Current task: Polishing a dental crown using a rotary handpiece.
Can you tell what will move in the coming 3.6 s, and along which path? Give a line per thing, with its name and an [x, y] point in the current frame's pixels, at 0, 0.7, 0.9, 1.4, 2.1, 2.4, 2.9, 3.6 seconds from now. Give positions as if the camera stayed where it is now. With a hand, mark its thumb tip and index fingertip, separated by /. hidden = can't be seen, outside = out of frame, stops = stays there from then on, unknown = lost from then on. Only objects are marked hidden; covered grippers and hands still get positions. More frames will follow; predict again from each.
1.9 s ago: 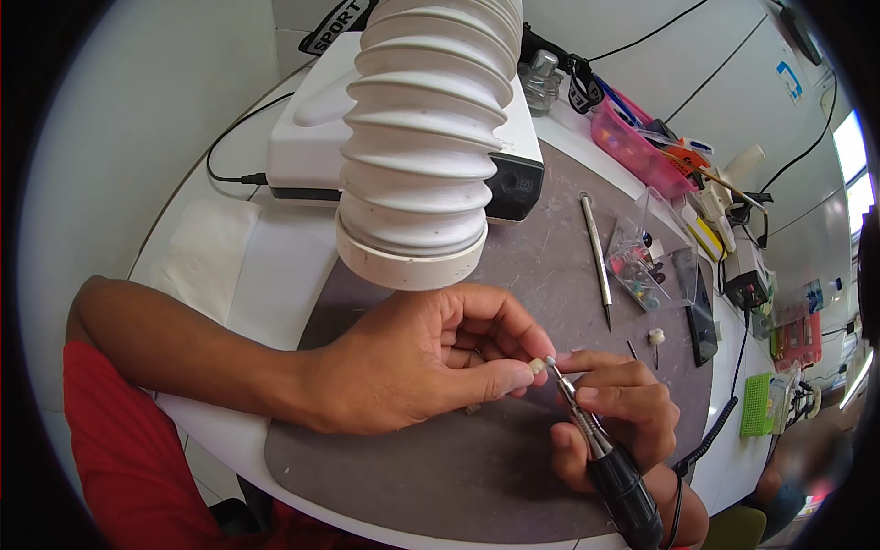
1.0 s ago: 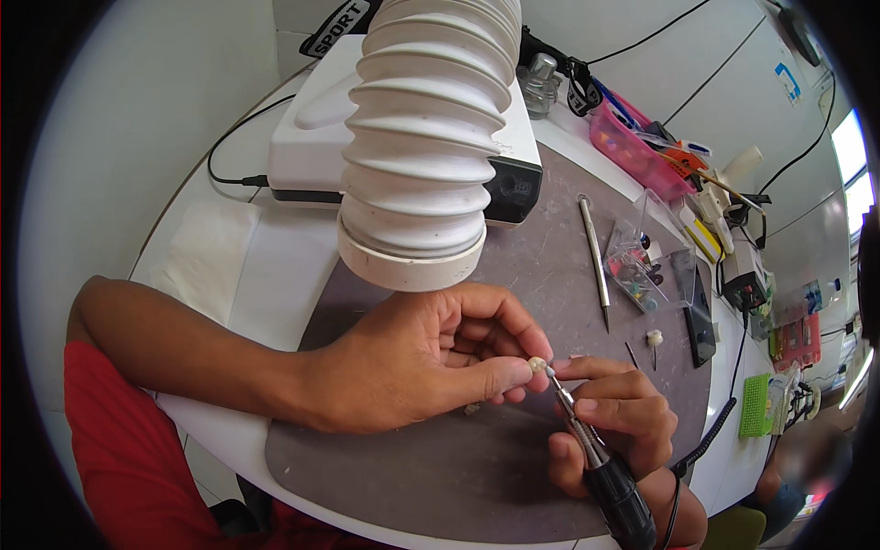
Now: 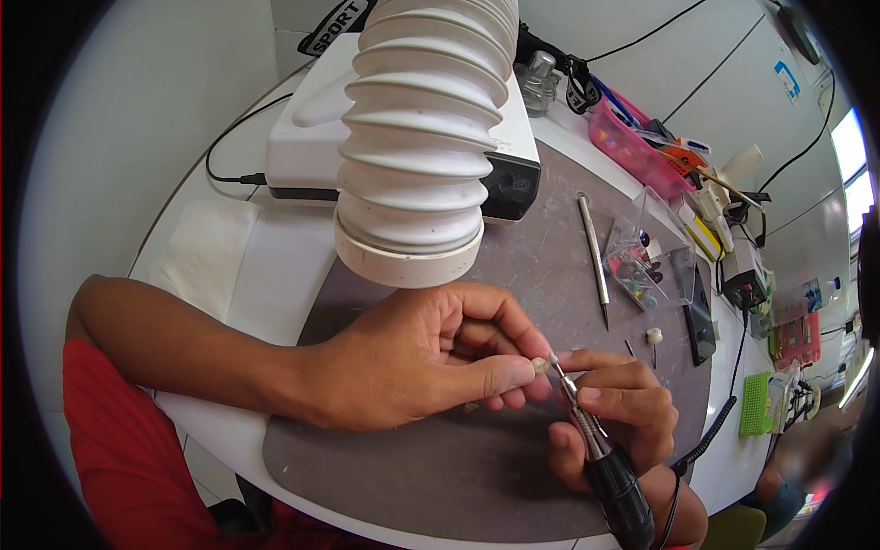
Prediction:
black and silver rotary handpiece: [605, 461] [594, 486] [595, 483] [601, 472] [598, 467] stops
right hand: [538, 423]/[585, 393] [523, 452]/[570, 426] [526, 447]/[572, 421] [535, 431]/[581, 405] [539, 433]/[579, 400] [540, 437]/[581, 398] [534, 433]/[574, 402] [539, 426]/[584, 392]

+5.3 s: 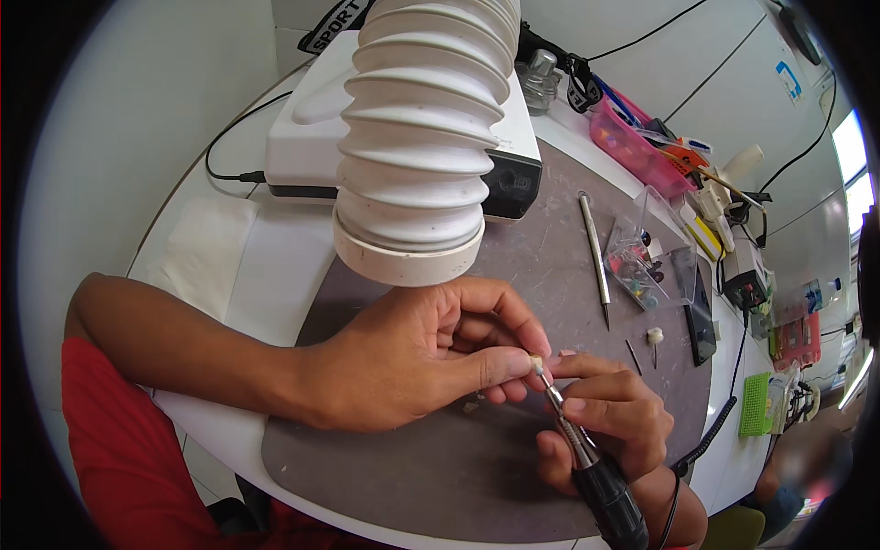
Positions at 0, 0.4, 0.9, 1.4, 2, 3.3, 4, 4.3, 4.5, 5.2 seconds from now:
right hand: [533, 425]/[575, 398] [532, 423]/[574, 396] [533, 422]/[578, 395] [530, 428]/[575, 399] [521, 444]/[568, 421] [525, 436]/[567, 418] [535, 427]/[582, 402] [533, 429]/[581, 405] unknown

